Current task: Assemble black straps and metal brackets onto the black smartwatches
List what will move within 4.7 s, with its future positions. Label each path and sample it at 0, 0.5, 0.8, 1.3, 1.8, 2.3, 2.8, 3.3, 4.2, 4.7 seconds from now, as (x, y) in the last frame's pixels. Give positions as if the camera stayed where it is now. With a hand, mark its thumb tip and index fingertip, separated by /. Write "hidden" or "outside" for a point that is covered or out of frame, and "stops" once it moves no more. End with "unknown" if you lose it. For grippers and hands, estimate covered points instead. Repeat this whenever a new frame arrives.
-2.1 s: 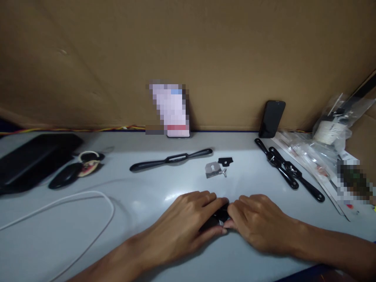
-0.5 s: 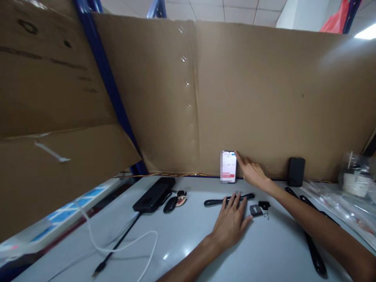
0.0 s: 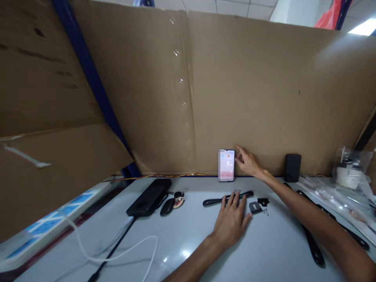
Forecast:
right hand: (237, 160)/(234, 147) (233, 160)/(231, 150) (233, 161)/(231, 150) (234, 162)/(231, 150) (233, 161)/(231, 150) (233, 161)/(231, 150) (233, 161)/(231, 150) (231, 161)/(231, 150) (259, 194)/(254, 184) (261, 230)/(251, 210)

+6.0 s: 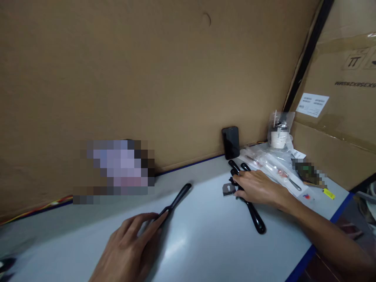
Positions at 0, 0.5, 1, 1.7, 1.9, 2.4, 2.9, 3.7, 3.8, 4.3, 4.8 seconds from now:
black two-handled strap piece: (247, 201) (253, 189) stops
black two-handled strap piece: (162, 215) (171, 222) (182, 230) (188, 249) (188, 249) (197, 253) (197, 253) (202, 252) stops
silver metal plate: (229, 189) (228, 188) (224, 193) (219, 198) (223, 201) (209, 212) (193, 239) (200, 254) (199, 255) stops
small black bracket: (234, 181) (223, 183) (212, 186) stops
right hand: (237, 191)/(237, 186) (246, 170)/(247, 178) (223, 204)/(209, 201) (224, 201)/(219, 198) (225, 204)/(223, 198) (213, 206)/(209, 202) (200, 230)/(201, 227) (207, 233)/(196, 244) (205, 246)/(196, 247) (210, 268)/(196, 255) (222, 182)/(218, 180)

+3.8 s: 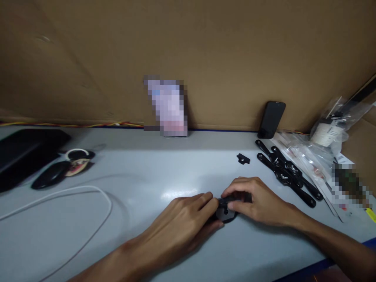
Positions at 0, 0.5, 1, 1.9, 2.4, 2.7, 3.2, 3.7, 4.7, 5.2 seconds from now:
small black bracket: (243, 158) (243, 158) (243, 158) (227, 207) (225, 213) (224, 214) (225, 214) (226, 213) (223, 218) (222, 217)
small silver screw: (259, 183) (259, 183) (259, 183) (259, 183) (259, 183) (259, 185) (241, 192) (234, 203) (224, 215) (222, 214)
left hand: (219, 214)/(213, 219) (215, 218)/(211, 221) (214, 213)/(211, 223) (207, 209)/(209, 222) (207, 209)/(208, 222) (206, 210)/(208, 223) (214, 209)/(211, 219) (215, 210)/(211, 219) (214, 209)/(210, 220) (212, 209)/(211, 220)
right hand: (228, 206)/(221, 204) (229, 226)/(219, 210) (254, 158)/(249, 155) (234, 199)/(231, 206) (258, 171)/(257, 176) (264, 187)/(253, 191) (239, 190)/(232, 193) (232, 195)/(229, 203) (222, 208)/(216, 218) (223, 209)/(222, 213)

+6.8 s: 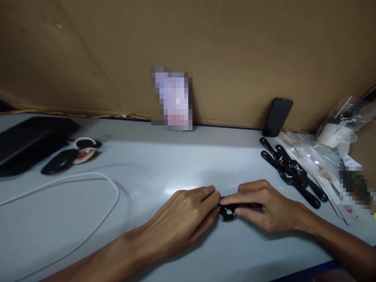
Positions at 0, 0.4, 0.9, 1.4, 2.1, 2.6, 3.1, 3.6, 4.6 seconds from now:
right hand: (234, 210)/(219, 211) (222, 212)/(233, 221) (222, 222)/(226, 217) (228, 223)/(230, 231) (226, 220)/(228, 227) (227, 220)/(232, 231) (227, 217)/(225, 209) (222, 212)/(232, 218) (235, 214)/(245, 213)

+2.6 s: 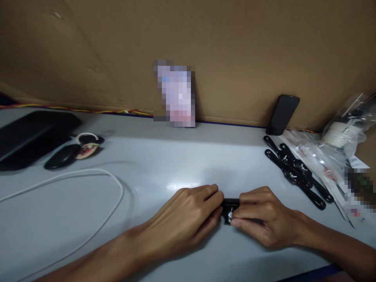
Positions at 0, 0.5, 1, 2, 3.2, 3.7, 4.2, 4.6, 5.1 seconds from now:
black two-handled strap piece: (230, 208) (230, 208) (228, 207) (229, 207) (227, 207) (225, 203) (224, 199) stops
small black bracket: (229, 213) (229, 213) (228, 210) (229, 211) (226, 213) (225, 208) (224, 203) stops
small silver screw: (231, 214) (230, 215) (230, 214) (229, 213) (226, 214) (225, 208) (224, 204) stops
left hand: (217, 204)/(214, 216) (218, 204)/(216, 216) (218, 203)/(213, 216) (218, 203)/(213, 217) (228, 216)/(214, 218) (227, 211)/(214, 215) (225, 210)/(209, 199) (230, 213)/(212, 204) (224, 209)/(210, 204)
right hand: (231, 221)/(236, 231) (231, 217)/(228, 208) (226, 212)/(235, 218) (239, 214)/(248, 213) (230, 223)/(241, 204) (228, 220)/(240, 203) (231, 212)/(241, 198) (231, 215)/(239, 200) (230, 214)/(239, 201)

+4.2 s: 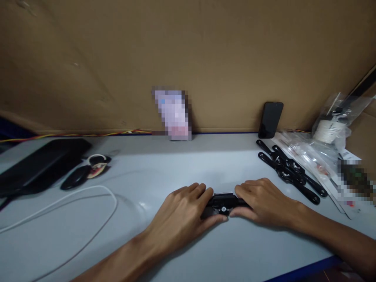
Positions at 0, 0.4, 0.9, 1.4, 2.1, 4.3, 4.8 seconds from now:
black two-handled strap piece: (224, 203) (224, 203) (223, 203) (224, 203) (224, 205) (217, 184) (217, 184)
small black bracket: (224, 208) (224, 208) (222, 208) (224, 208) (224, 209) (217, 184) (217, 184)
small silver screw: (224, 208) (224, 209) (222, 209) (224, 209) (226, 210) (217, 184) (217, 184)
right hand: (229, 214)/(238, 200) (228, 216)/(236, 202) (227, 215)/(236, 203) (227, 211)/(234, 200) (216, 220)/(232, 211) (289, 126)/(285, 132) (293, 126)/(288, 132)

